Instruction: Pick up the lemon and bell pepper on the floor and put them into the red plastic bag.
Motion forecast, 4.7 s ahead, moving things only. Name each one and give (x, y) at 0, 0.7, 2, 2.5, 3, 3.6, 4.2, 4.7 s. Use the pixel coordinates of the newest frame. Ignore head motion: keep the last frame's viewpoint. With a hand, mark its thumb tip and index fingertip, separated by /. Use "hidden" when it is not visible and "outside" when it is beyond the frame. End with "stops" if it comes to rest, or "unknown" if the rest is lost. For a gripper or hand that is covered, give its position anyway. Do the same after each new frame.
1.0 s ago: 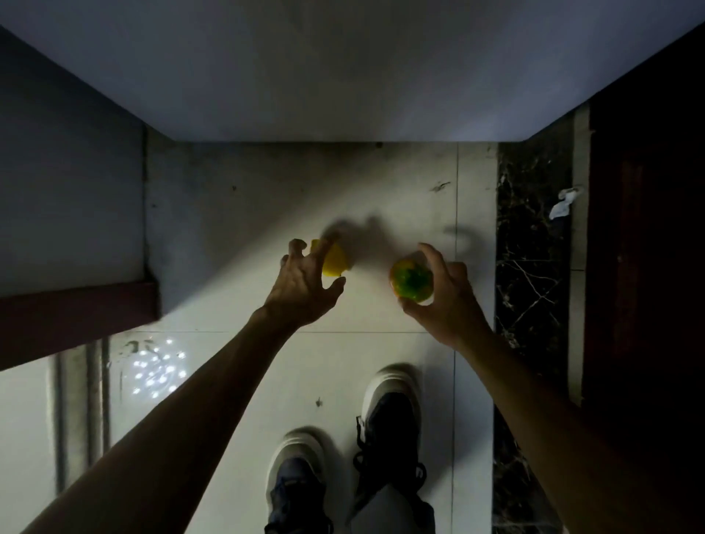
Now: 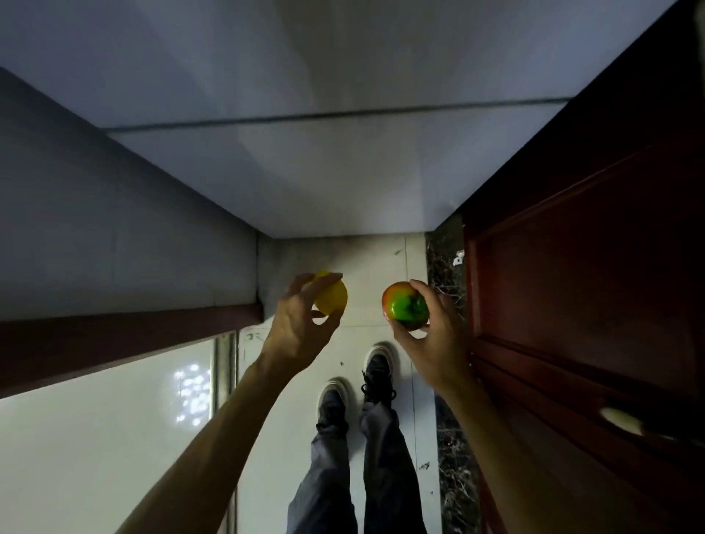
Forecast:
yellow lemon: (329, 294) (394, 379) hidden hidden hidden hidden hidden hidden
green and orange bell pepper: (405, 305) outside hidden hidden hidden hidden hidden hidden
left hand: (341, 313)/(340, 277) (397, 432)/(442, 336) unknown
right hand: (391, 324)/(410, 283) outside unknown

